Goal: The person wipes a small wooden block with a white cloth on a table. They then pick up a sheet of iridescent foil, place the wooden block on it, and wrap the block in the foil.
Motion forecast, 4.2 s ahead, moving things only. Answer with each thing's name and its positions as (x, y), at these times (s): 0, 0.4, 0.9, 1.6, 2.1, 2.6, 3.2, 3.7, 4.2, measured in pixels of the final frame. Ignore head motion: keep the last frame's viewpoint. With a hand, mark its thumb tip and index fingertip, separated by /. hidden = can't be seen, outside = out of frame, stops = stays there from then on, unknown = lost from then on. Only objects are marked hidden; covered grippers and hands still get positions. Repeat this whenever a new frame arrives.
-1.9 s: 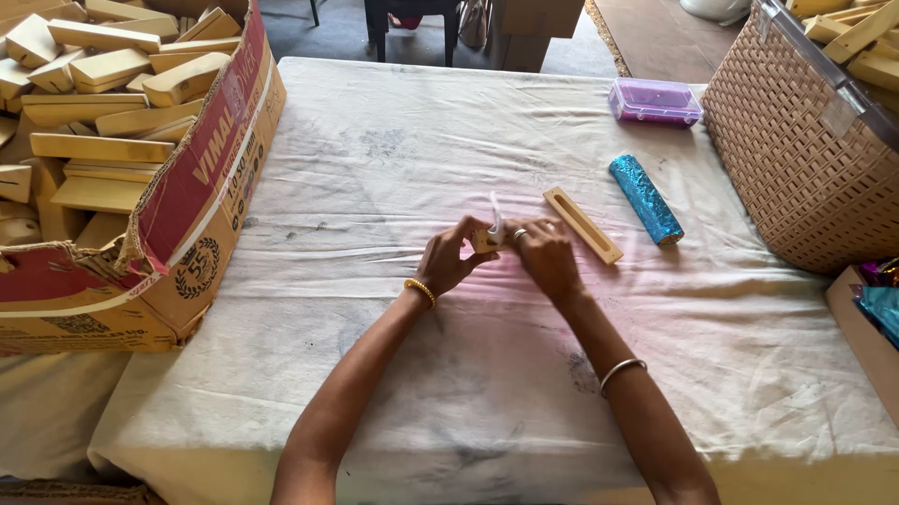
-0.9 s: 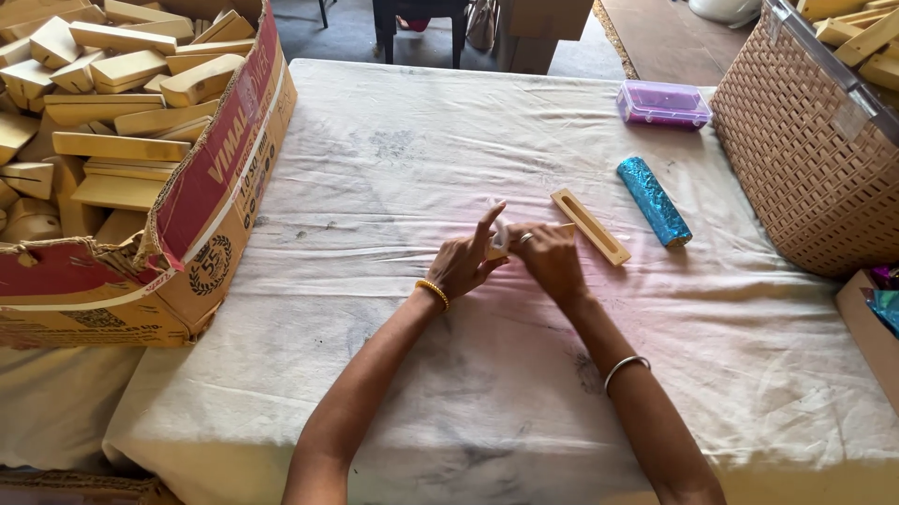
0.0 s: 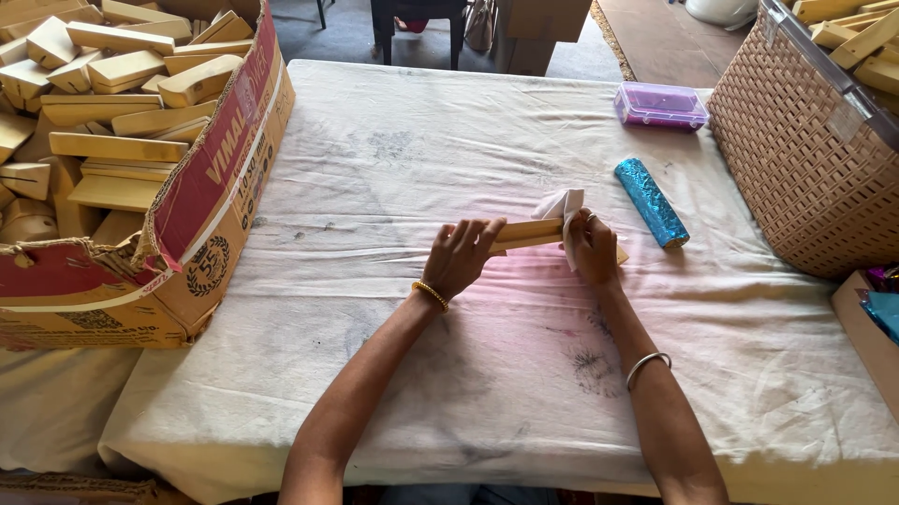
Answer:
slotted wooden block: (528, 234) (530, 226) (534, 232) (513, 235) (510, 234) (511, 241) (518, 252) (501, 255) (501, 226)
small white cloth: (567, 216) (575, 205) (586, 210) (525, 228) (540, 225) (498, 231) (483, 241) (526, 276) (534, 242)
left hand: (504, 248)/(499, 216) (505, 238)/(495, 222) (504, 232)/(497, 242) (479, 219)/(485, 235) (462, 213)/(476, 222) (463, 215)/(470, 206) (461, 213)/(478, 205) (464, 212)/(483, 211) (483, 212)/(483, 222)
right hand: (574, 216)/(566, 214) (587, 207)/(564, 219) (597, 205)/(583, 212) (526, 246)/(527, 228) (547, 237)/(549, 224) (505, 245)/(505, 217) (484, 255)/(494, 236) (526, 242)/(519, 272) (514, 245)/(530, 235)

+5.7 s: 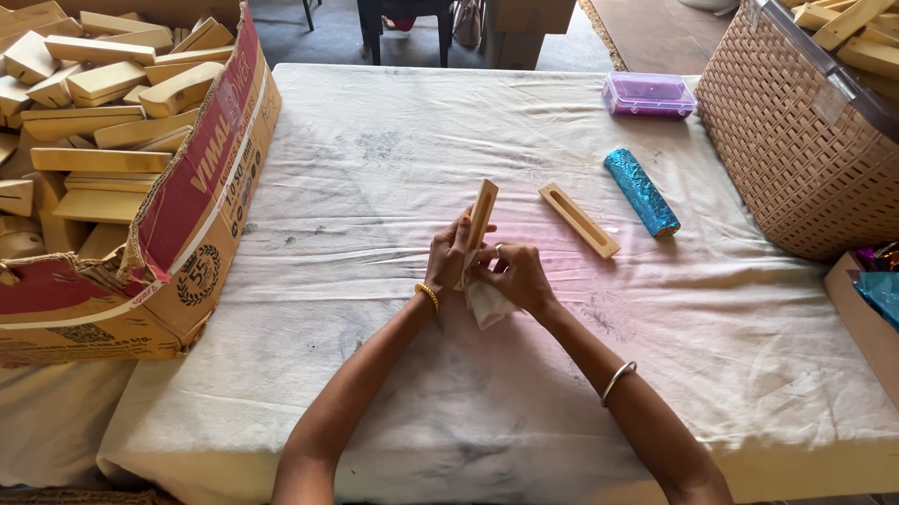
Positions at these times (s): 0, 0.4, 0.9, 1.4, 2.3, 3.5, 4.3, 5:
slotted wooden block: (478, 229) (515, 246) (476, 227) (490, 238) (504, 257) (454, 218) (424, 231) (424, 231)
slotted wooden block: (579, 220) (579, 220) (579, 220) (579, 220) (579, 220) (579, 220) (499, 252) (513, 249)
small white cloth: (487, 300) (526, 255) (481, 301) (539, 227) (516, 224) (597, 206) (508, 248) (494, 256)
left hand: (465, 216)/(478, 202) (504, 252)/(511, 220) (467, 217)/(473, 194) (487, 230)/(493, 214) (521, 277)/(520, 237) (462, 218)/(450, 202) (491, 268)/(485, 227) (497, 261)/(484, 231)
right hand: (475, 271)/(472, 258) (530, 215)/(535, 207) (475, 266)/(476, 253) (565, 203)/(565, 201) (523, 220)/(515, 207) (602, 191)/(599, 193) (513, 241)/(512, 231) (496, 257)/(484, 248)

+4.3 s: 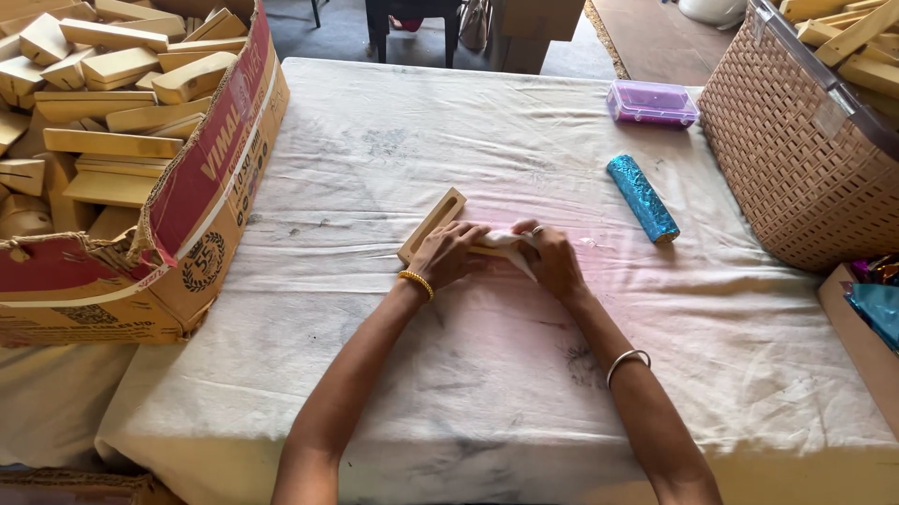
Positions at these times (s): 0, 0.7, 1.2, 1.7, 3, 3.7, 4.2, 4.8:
slotted wooden block: (503, 250) (516, 247) (513, 238) (509, 237) (508, 237) (522, 230) (526, 233) (529, 235)
small white cloth: (511, 247) (497, 255) (522, 235) (520, 236) (509, 231) (526, 230) (494, 231) (504, 230)
left hand: (492, 266)/(488, 226) (500, 260)/(487, 230) (495, 258)/(492, 227) (488, 256)/(492, 224) (485, 250)/(489, 225) (484, 238)/(486, 218) (491, 242)/(492, 220) (500, 252)/(496, 227)
right hand: (516, 240)/(516, 230) (499, 255)/(487, 246) (535, 241)/(518, 235) (523, 243)/(512, 237) (522, 234)/(520, 219) (535, 234)/(529, 215) (503, 234)/(499, 213) (516, 234)/(512, 225)

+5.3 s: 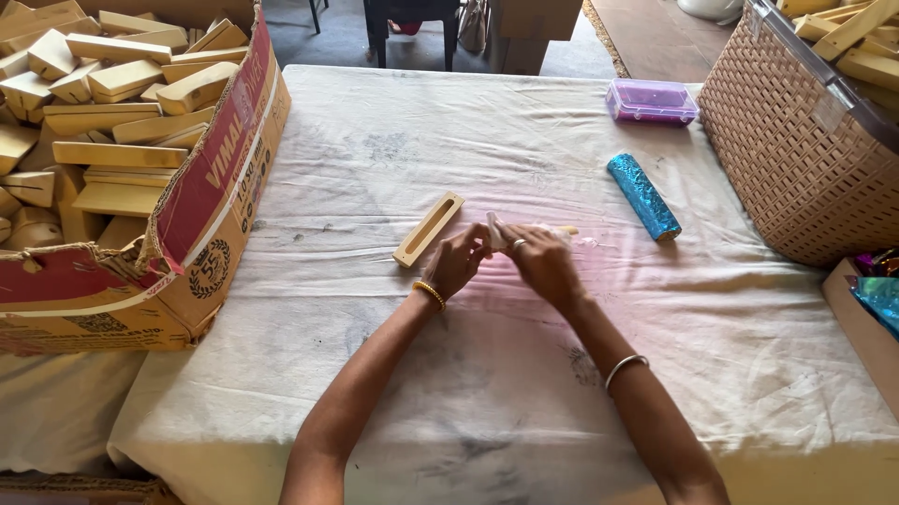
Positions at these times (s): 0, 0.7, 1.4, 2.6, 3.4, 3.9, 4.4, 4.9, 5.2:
slotted wooden block: (528, 237) (512, 243) (516, 236) (521, 234) (515, 239) (524, 240) (518, 236) (519, 241) (503, 219)
small white cloth: (497, 234) (521, 233) (490, 234) (485, 226) (549, 243) (497, 232) (546, 245) (500, 246) (549, 236)
left hand: (490, 243)/(487, 234) (475, 238)/(474, 229) (469, 218)/(490, 222) (487, 230)/(491, 212) (480, 227)/(482, 208) (488, 237)/(491, 217) (485, 228)/(481, 213) (478, 226)/(481, 213) (456, 210)/(466, 200)
right hand: (504, 244)/(503, 227) (503, 245)/(496, 232) (504, 241)/(492, 218) (490, 250)/(491, 224) (492, 252)/(492, 214) (501, 246)/(495, 222) (544, 243)/(544, 237) (501, 254)/(506, 225) (547, 223)/(558, 210)

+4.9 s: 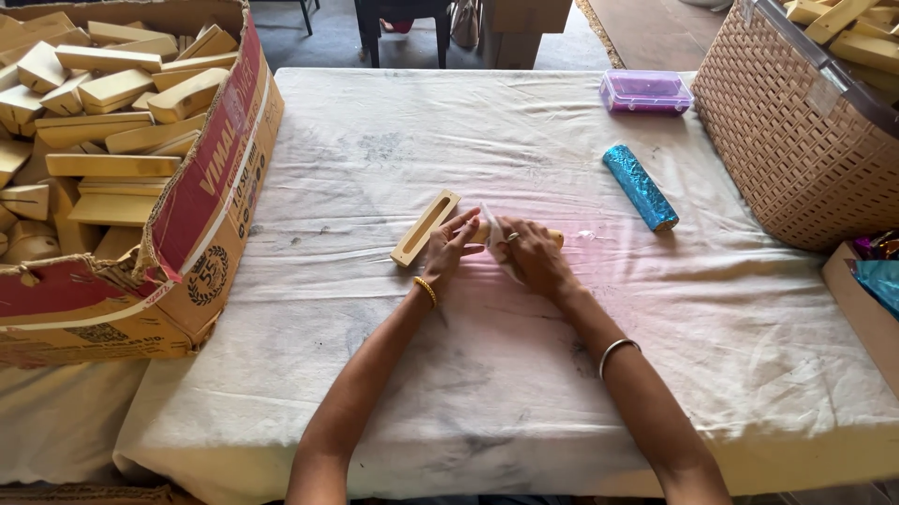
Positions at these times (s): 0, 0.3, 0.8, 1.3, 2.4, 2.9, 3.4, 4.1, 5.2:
slotted wooden block: (515, 234) (500, 213) (509, 220) (523, 228) (476, 222) (482, 227) (479, 237) (496, 233) (506, 229)
small white cloth: (497, 240) (546, 228) (554, 235) (561, 247) (507, 236) (482, 280) (521, 239) (512, 249) (522, 245)
left hand: (474, 221)/(477, 207) (452, 205)/(461, 195) (464, 209)/(476, 199) (488, 227)/(497, 205) (446, 204)/(433, 208) (478, 226)/(486, 212) (469, 223)/(488, 215) (487, 231)/(497, 210) (494, 238)/(502, 214)
right hand: (499, 248)/(502, 219) (543, 216)/(554, 203) (578, 202)/(556, 222) (573, 203)/(550, 222) (496, 247)/(518, 237) (478, 281)/(472, 254) (518, 230)/(513, 220) (502, 243)/(510, 229) (508, 238)/(512, 232)

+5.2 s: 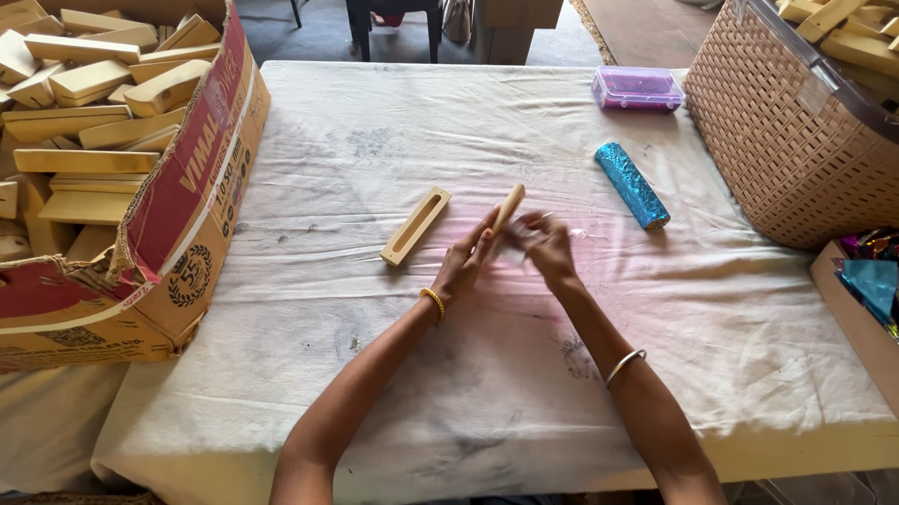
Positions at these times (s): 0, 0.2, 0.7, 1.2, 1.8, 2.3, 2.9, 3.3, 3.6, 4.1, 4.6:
slotted wooden block: (501, 224) (504, 227) (499, 230) (497, 237) (483, 241) (471, 217) (480, 224) (487, 223) (492, 231) (520, 247) (520, 252)
small white cloth: (517, 240) (518, 244) (507, 253) (552, 192) (504, 204) (452, 224) (472, 213) (551, 200) (515, 205) (548, 250) (560, 240)
left hand: (489, 233)/(497, 210) (494, 239)/(499, 212) (494, 237)/(495, 214) (494, 248)/(490, 217) (454, 220)/(482, 228) (423, 216)/(456, 236) (441, 214)/(460, 241) (481, 229)/(477, 219) (496, 239)/(487, 224) (506, 261)/(518, 240) (515, 265)/(514, 243)
right hand: (504, 234)/(508, 227) (510, 228)/(517, 223) (492, 254)/(496, 244) (548, 201)/(559, 198) (521, 222)/(503, 197) (465, 254)/(446, 232) (474, 240)/(457, 226) (579, 204)/(566, 201) (541, 204)/(519, 192) (563, 199)/(542, 218) (547, 217)/(550, 235)

